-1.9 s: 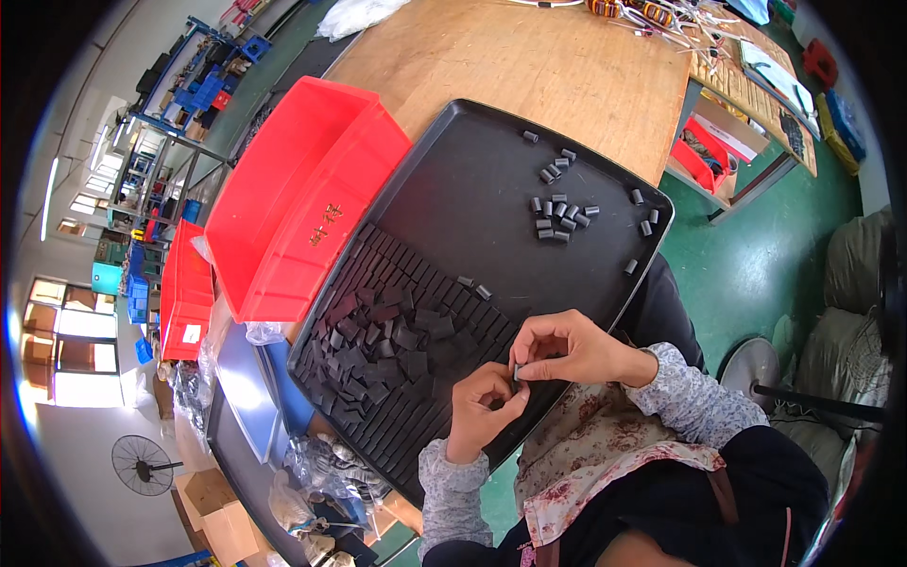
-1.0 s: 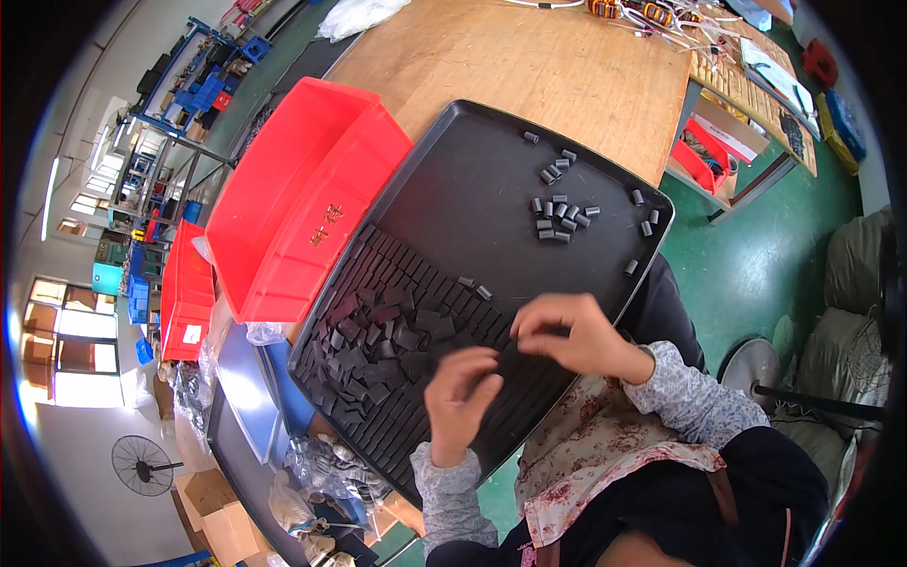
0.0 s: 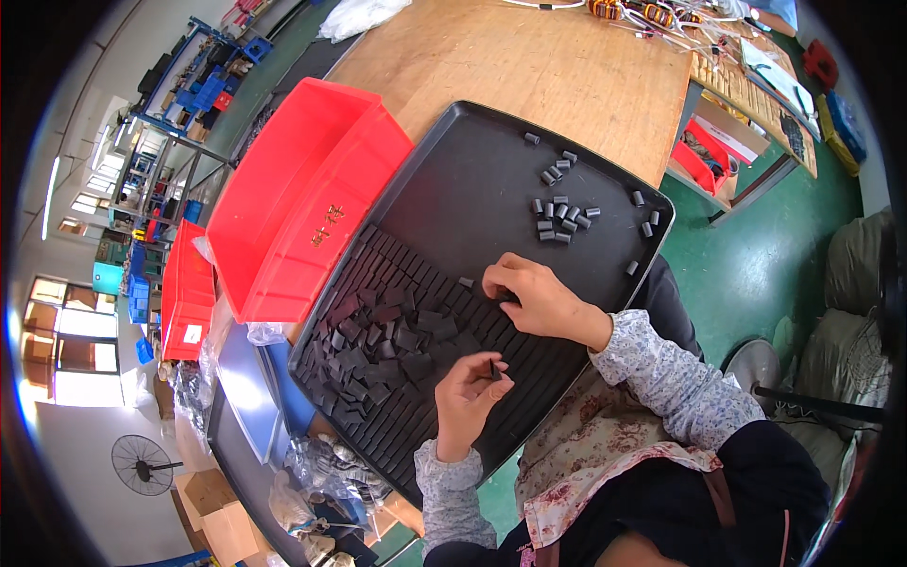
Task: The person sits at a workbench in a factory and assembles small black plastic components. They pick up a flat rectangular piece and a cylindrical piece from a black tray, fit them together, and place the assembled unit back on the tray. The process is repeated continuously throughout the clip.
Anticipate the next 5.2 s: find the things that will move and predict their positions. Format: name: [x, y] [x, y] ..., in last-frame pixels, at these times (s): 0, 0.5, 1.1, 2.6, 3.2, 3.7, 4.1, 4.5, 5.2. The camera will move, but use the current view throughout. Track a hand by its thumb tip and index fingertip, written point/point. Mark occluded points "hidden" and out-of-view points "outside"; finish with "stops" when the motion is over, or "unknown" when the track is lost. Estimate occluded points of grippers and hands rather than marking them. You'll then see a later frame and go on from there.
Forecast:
small dark cylinder: [486, 293] [498, 374] hidden hidden hidden hidden hidden hidden hidden
small dark cylinder: [466, 282] [466, 282] [466, 282] [509, 374] hidden hidden hidden hidden hidden
flat black rectangular piece: hidden hidden [470, 347] [514, 381] hidden hidden hidden hidden hidden
small dark cylinder: hidden hidden hidden hidden hidden [568, 318] [539, 323] [510, 377] hidden
flat black rectangular piece: hidden hidden hidden hidden hidden [480, 372] [510, 373] [512, 386] hidden
left hand: [507, 377]/[498, 365] [508, 383]/[502, 372] [477, 358]/[468, 338] [515, 387]/[515, 370] [456, 366]/[444, 351] [487, 373]/[475, 379] [520, 379]/[507, 372] [517, 390]/[511, 381] [468, 349]/[458, 322]
right hand: [504, 305]/[497, 293] [508, 372]/[501, 365] [512, 303]/[504, 293] [516, 372]/[515, 365] [507, 291]/[505, 284] [579, 324]/[573, 315] [547, 331]/[550, 320] [518, 379]/[520, 368] [500, 279]/[501, 272]

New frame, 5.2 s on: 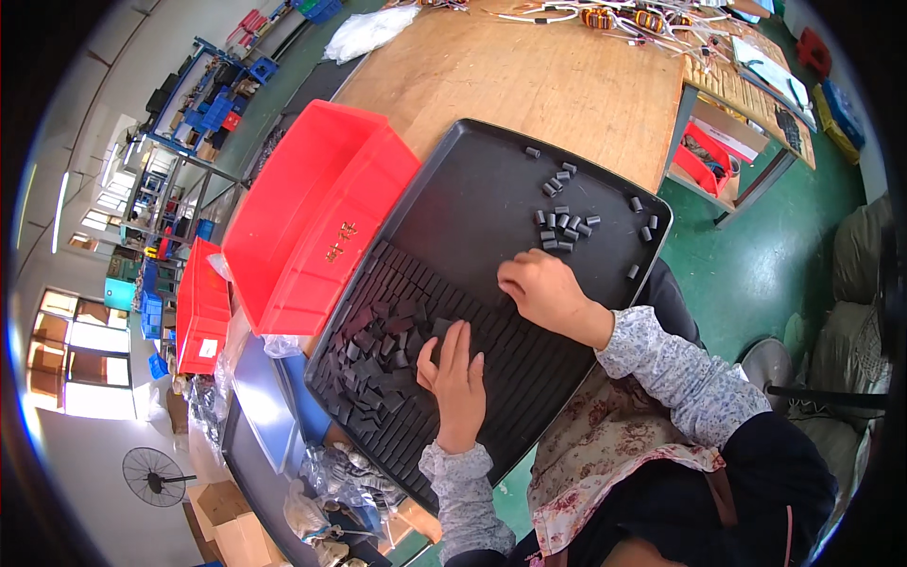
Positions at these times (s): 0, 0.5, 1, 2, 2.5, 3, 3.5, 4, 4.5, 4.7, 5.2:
small dark cylinder: [550, 245] [550, 249] [521, 344] hidden hidden hidden hidden hidden hidden hidden hidden
flat black rectangular piece: hidden [472, 366] [507, 377] [488, 294] hidden hidden hidden hidden hidden hidden hidden
small dark cylinder: [565, 247] [561, 254] [518, 288] [516, 289] [515, 289] [512, 373] hidden hidden hidden hidden hidden
small dark cylinder: [547, 235] [547, 235] [547, 235] [547, 235] [547, 235] [547, 235] [547, 235] [547, 235] [546, 276] [519, 324] [499, 372]
small dark cylinder: [571, 234] [571, 234] [571, 234] [571, 234] [571, 234] [571, 234] [571, 234] [571, 234] [578, 240] [572, 256] [572, 256]
left hand: [478, 357]/[468, 332] [480, 370]/[472, 356] [511, 383]/[500, 383] [503, 375]/[500, 376] [512, 380]/[503, 372] [516, 387]/[508, 377] [487, 379]/[482, 362] [448, 375]/[438, 375] [498, 381]/[484, 369] [499, 386]/[490, 380] [508, 390]/[499, 380]
right hand: [507, 288]/[507, 282] [564, 261]/[557, 244] [523, 349]/[524, 341] [499, 292]/[500, 289] [516, 298]/[509, 281] [514, 374]/[512, 366] [499, 362]/[498, 353] [498, 280]/[491, 264] [542, 288]/[542, 271] [518, 331]/[524, 318] [503, 374]/[503, 367]

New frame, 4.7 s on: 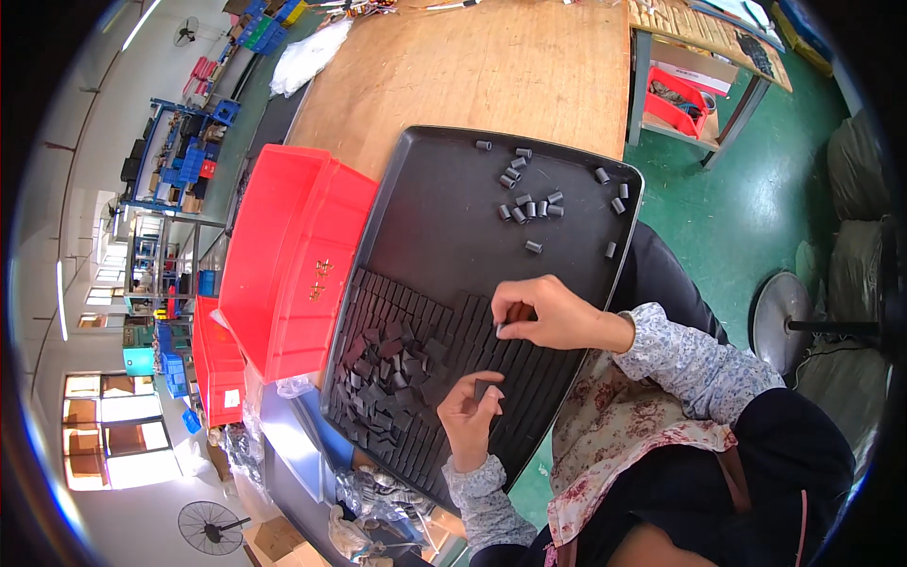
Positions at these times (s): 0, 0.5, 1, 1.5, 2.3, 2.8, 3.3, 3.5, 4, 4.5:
small dark cylinder: [500, 329] [487, 382] hidden hidden hidden hidden hidden hidden hidden hidden
flat black rectangular piece: [485, 390] [494, 388] [468, 361] hidden hidden hidden hidden hidden hidden hidden
small dark cylinder: [533, 247] [533, 247] [533, 247] hidden hidden [474, 355] [475, 386] hidden hidden hidden
flat black rectangular piece: hidden hidden hidden [462, 424] [481, 401] [494, 385] [496, 389] [497, 387] [441, 285] hidden
left hand: [498, 389]/[489, 384] [507, 393]/[498, 383] [482, 395]/[472, 384] [483, 414]/[467, 408] [449, 380]/[449, 386] [505, 389]/[490, 381] [508, 391]/[497, 385] [502, 389]/[497, 380] [443, 299]/[435, 277] [445, 345]/[435, 331]
right hand: [504, 333]/[507, 319] [496, 380]/[495, 373] [479, 356]/[478, 353] [465, 295]/[459, 281] [491, 358]/[492, 346] [490, 364]/[491, 351] [493, 384]/[492, 377] [500, 384]/[498, 378] [581, 341]/[576, 323] [542, 338]/[547, 324]

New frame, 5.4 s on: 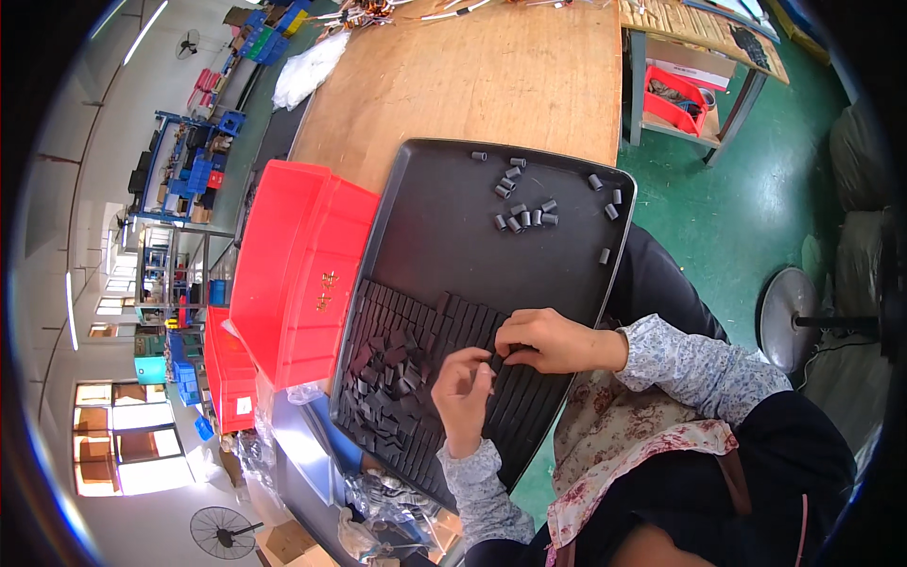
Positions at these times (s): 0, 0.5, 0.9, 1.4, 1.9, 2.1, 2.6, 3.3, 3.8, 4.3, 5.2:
large black tray: [479, 319] [479, 319] [479, 319] [479, 319] [479, 319] [479, 319] [479, 319] [479, 319] [479, 319] [475, 324] [507, 297]
flat black rectangular piece: [492, 364] [509, 369] [511, 369] [452, 332] hidden hidden hidden hidden hidden hidden hidden
flat black rectangular piece: hidden hidden hidden hidden [487, 381] [484, 375] [501, 376] [430, 262] hidden hidden hidden
left hand: [483, 363]/[476, 383] [515, 369]/[507, 361] [511, 370]/[507, 358] [484, 381]/[492, 368] [492, 383]/[488, 381] [490, 377]/[488, 373] [500, 381]/[497, 370] [452, 384]/[459, 371] [421, 426]/[414, 417] [403, 456]/[370, 455] [368, 409]/[361, 401]
right hand: [510, 362]/[508, 352] [504, 356]/[503, 352] [516, 362]/[514, 356] [467, 336]/[469, 332] [458, 270]/[448, 258] [498, 225]/[494, 211] [484, 373]/[480, 369] [435, 272]/[434, 268] [492, 183]/[483, 167] [557, 160]/[553, 149] [635, 181]/[630, 167]

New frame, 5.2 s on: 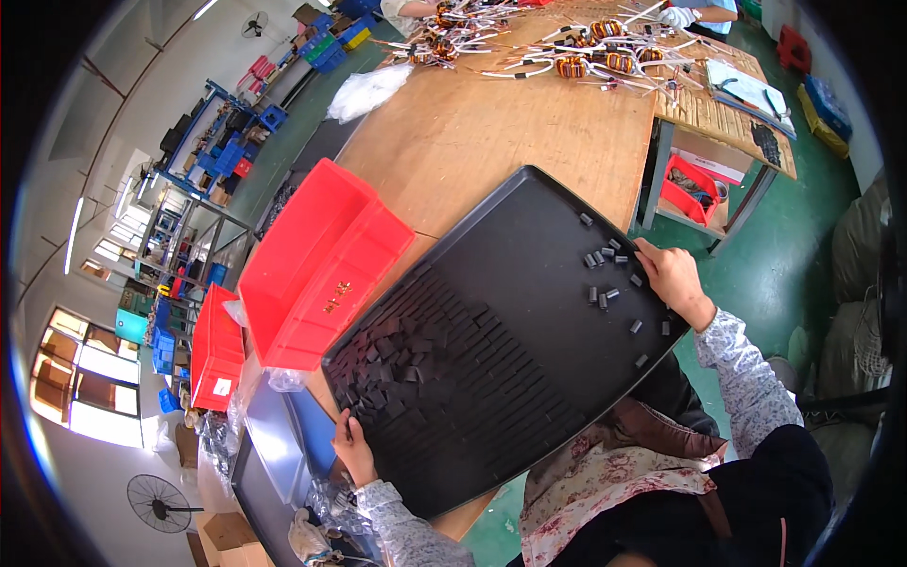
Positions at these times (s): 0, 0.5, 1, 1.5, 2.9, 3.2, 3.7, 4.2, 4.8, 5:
large black tray: [507, 340] [487, 340] stops
left hand: [351, 418]/[345, 410] [429, 384]/[415, 364] [462, 403]/[446, 391] [460, 369]/[450, 374] [455, 299]/[455, 286] [446, 324]/[439, 307] [421, 344]/[417, 339] [424, 322]/[421, 320] [422, 317]/[422, 314] [426, 319]/[423, 312]
right hand: [640, 255]/[637, 242] [518, 293]/[505, 266] [468, 317]/[459, 298] [514, 292]/[510, 279] [545, 228]/[544, 215] [554, 233]/[548, 223] [526, 255]/[522, 241] [522, 256]/[522, 239] [509, 273]/[504, 248] [508, 275]/[502, 249]

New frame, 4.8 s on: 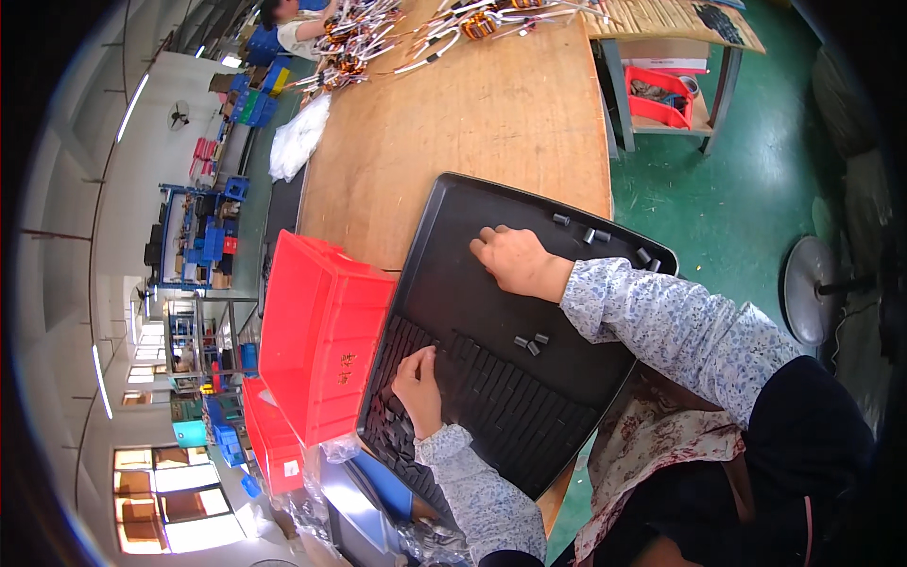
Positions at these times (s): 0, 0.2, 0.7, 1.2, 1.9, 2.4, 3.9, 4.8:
left hand: [429, 352]/[430, 348] [435, 352]/[430, 345] [436, 355]/[428, 350] [429, 353]/[424, 340] [429, 353]/[423, 345] [432, 357]/[431, 348] [466, 378]/[456, 379] [489, 372]/[484, 363]
right hand: [499, 275]/[484, 251] [498, 278]/[482, 253] [497, 280]/[478, 256] [497, 280]/[479, 260] [495, 286]/[478, 266] [494, 290]/[475, 269] [496, 310]/[464, 302] [467, 368]/[471, 363]

